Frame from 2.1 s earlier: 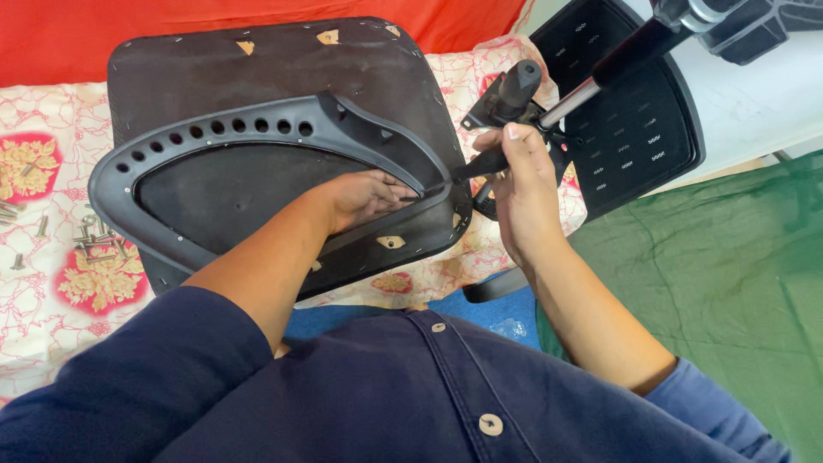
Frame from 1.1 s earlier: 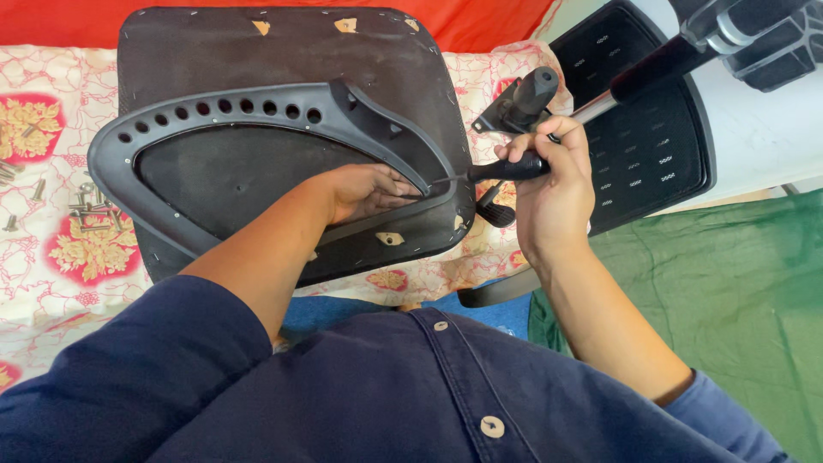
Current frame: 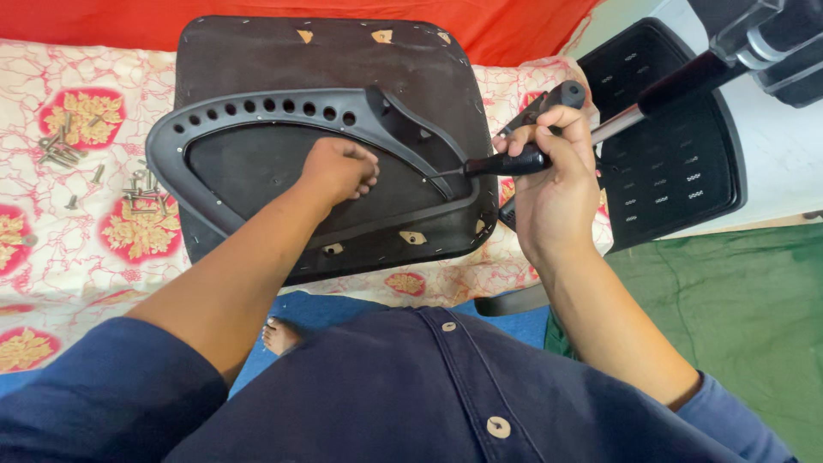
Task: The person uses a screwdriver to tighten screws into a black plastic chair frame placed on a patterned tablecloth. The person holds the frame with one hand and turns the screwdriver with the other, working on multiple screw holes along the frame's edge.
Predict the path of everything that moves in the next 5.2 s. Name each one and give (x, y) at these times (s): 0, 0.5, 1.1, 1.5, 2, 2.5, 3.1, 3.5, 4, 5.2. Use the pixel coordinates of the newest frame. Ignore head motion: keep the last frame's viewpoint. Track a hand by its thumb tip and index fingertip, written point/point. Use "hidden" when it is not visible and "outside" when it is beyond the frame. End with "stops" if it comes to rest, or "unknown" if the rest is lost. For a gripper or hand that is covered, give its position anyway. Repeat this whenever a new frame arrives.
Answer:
black-handled screwdriver: (486, 166) (430, 175) (499, 172) (543, 181) (516, 235) (529, 238) (546, 236) (538, 234) (538, 239) (547, 252)
black plastic armrest frame with holes: (319, 120) (319, 120) (319, 120) (318, 123) (319, 120) (359, 117) (388, 106) (384, 95) (386, 102) (368, 133)
left hand: (374, 168)/(375, 166) (377, 200)/(371, 203) (302, 171)/(311, 157) (235, 190)/(227, 168) (244, 198)/(198, 164) (255, 187)/(236, 161) (249, 204)/(234, 175) (369, 253)/(363, 209) (385, 239)/(374, 188) (360, 268)/(340, 286)
right hand: (544, 132)/(547, 121) (472, 138)/(474, 129) (555, 130)/(557, 122) (552, 105)/(552, 103) (453, 190)/(466, 197) (494, 183)/(494, 194) (523, 173)/(523, 186) (512, 172)/(508, 182) (515, 182)/(514, 198) (503, 204)/(507, 219)

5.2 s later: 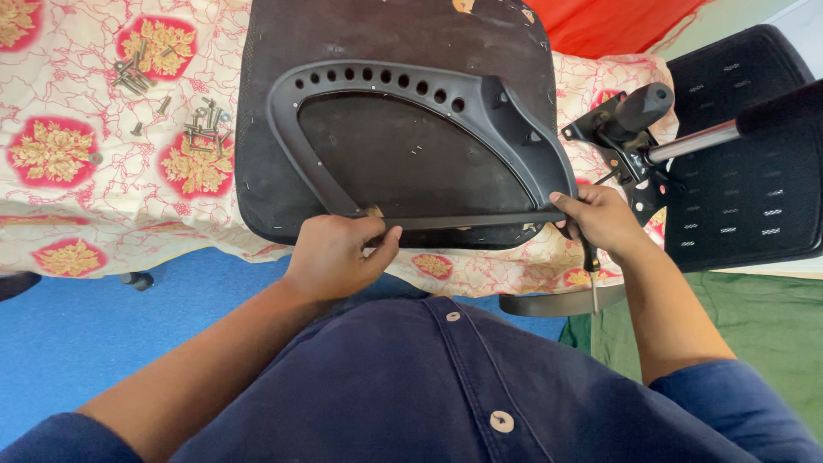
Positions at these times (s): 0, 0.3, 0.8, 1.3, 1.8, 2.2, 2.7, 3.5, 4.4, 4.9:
black-handled screwdriver: (590, 255) (626, 231) (655, 77) (512, 66) (503, 63) (505, 63) (502, 62) (486, 65) (502, 71) (499, 76)
black plastic armrest frame with holes: (430, 98) (430, 99) (431, 93) (408, 80) stops
left hand: (399, 233)/(376, 248) (387, 195)/(357, 217) (364, 166)/(336, 111) stops
right hand: (553, 197)/(554, 213) (593, 161)/(601, 175) (766, 9)/(775, 21) (569, 0)/(579, 12) (546, 3)/(555, 12) (553, 5)/(562, 14) (553, 5)/(563, 15) (518, 20)/(528, 26) (552, 33)/(541, 49) (546, 33)/(537, 48)

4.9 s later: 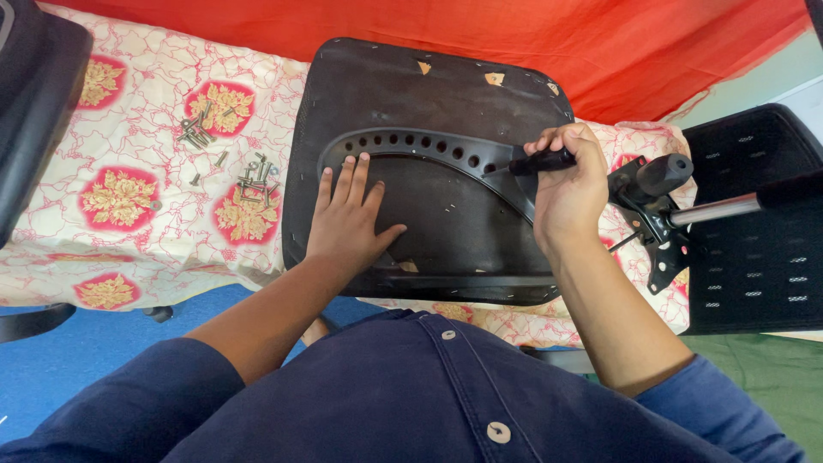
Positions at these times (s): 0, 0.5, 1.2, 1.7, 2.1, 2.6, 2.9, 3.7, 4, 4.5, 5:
black-handled screwdriver: (530, 165) (527, 161) (525, 157) (526, 166) (527, 153) (518, 147) (534, 156) (524, 158) (528, 148) (529, 151) (531, 160)
right hand: (572, 134)/(564, 145) (572, 129)/(563, 141) (572, 120)/(563, 134) (559, 111)/(570, 136) (576, 117)/(545, 125) (545, 107)/(524, 119) (589, 117)/(557, 131) (562, 114)/(552, 125) (556, 111)/(539, 122) (567, 124)/(560, 121) (575, 131)/(556, 138)

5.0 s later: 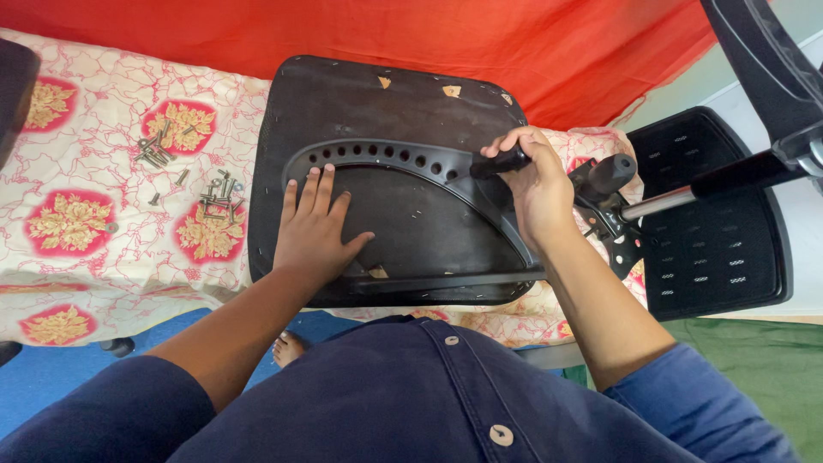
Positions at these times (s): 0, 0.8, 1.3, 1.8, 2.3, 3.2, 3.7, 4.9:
black-handled screwdriver: (490, 166) (485, 157) (497, 166) (498, 160) (495, 159) (496, 150) (498, 158) (507, 214)
black plastic armrest frame with holes: (411, 163) (411, 163) (412, 164) (414, 164) (414, 165) (411, 162) (414, 167) (434, 184)
left hand: (370, 235)/(344, 191) (367, 235)/(342, 191) (369, 236)/(344, 192) (370, 236)/(346, 193) (372, 236)/(346, 192) (367, 238)/(343, 192) (390, 231)/(390, 171) (422, 253)/(411, 199)
right hand: (528, 138)/(512, 145) (507, 131)/(489, 143) (495, 181)/(520, 148) (496, 174)/(516, 150) (488, 159)/(516, 134) (479, 147)/(515, 140) (490, 168)/(517, 146) (508, 232)/(536, 214)

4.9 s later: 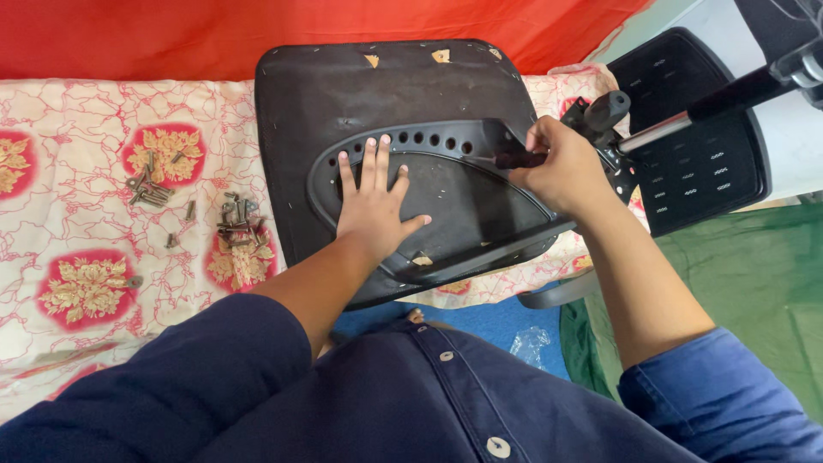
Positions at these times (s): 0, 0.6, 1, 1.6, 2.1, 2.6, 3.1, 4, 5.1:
black-handled screwdriver: (507, 159) (515, 128) (508, 114) (515, 120) (521, 119) (516, 121) (509, 125) stops
black plastic armrest frame with holes: (424, 145) (423, 142) (417, 130) (436, 139) stops
left hand: (427, 219)/(403, 166) (423, 217)/(396, 166) (417, 206)/(392, 154) (441, 200)/(429, 140) (440, 203)/(428, 142) (436, 200)/(427, 140) stops
right hand: (512, 177)/(537, 153) (517, 145)/(535, 111) (514, 109)/(520, 107) (510, 127)/(536, 95) (520, 121)/(542, 95) (516, 126)/(534, 101) (513, 123)/(532, 100) (507, 103)/(522, 100) (509, 114)/(526, 106)

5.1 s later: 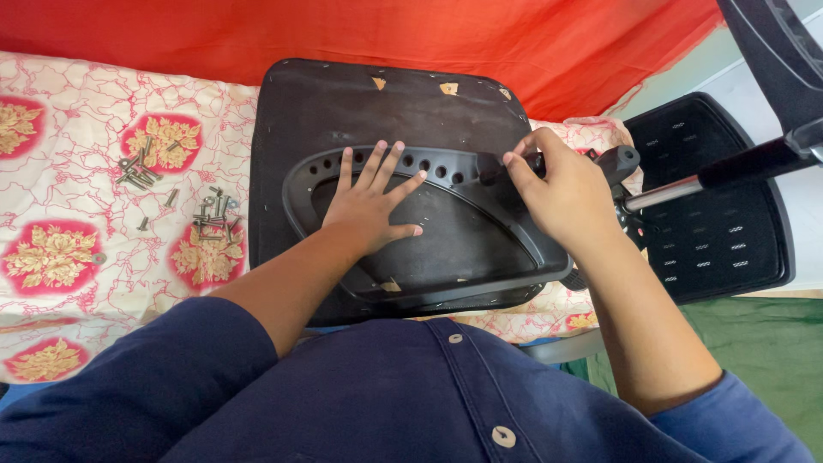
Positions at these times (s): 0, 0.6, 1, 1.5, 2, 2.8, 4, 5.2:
black-handled screwdriver: (502, 171) (505, 172) (500, 173) (502, 176) (500, 176) (505, 190) (512, 185) (512, 202)
black plastic armrest frame with holes: (431, 174) (431, 173) (429, 173) (431, 173) (432, 175) (440, 182) (443, 184) (432, 191)
left hand: (422, 235)/(423, 175) (421, 235)/(424, 173) (422, 235)/(422, 173) (423, 235)/(424, 173) (418, 237)/(424, 175) (426, 244)/(434, 182) (407, 164)/(414, 182) (426, 191)/(436, 205)
right hand: (506, 165)/(525, 159) (506, 182)/(527, 151) (503, 165)/(513, 157) (515, 196)/(515, 161) (509, 193)/(527, 155) (508, 200)/(527, 178) (507, 180)/(525, 175) (522, 199)/(544, 195)

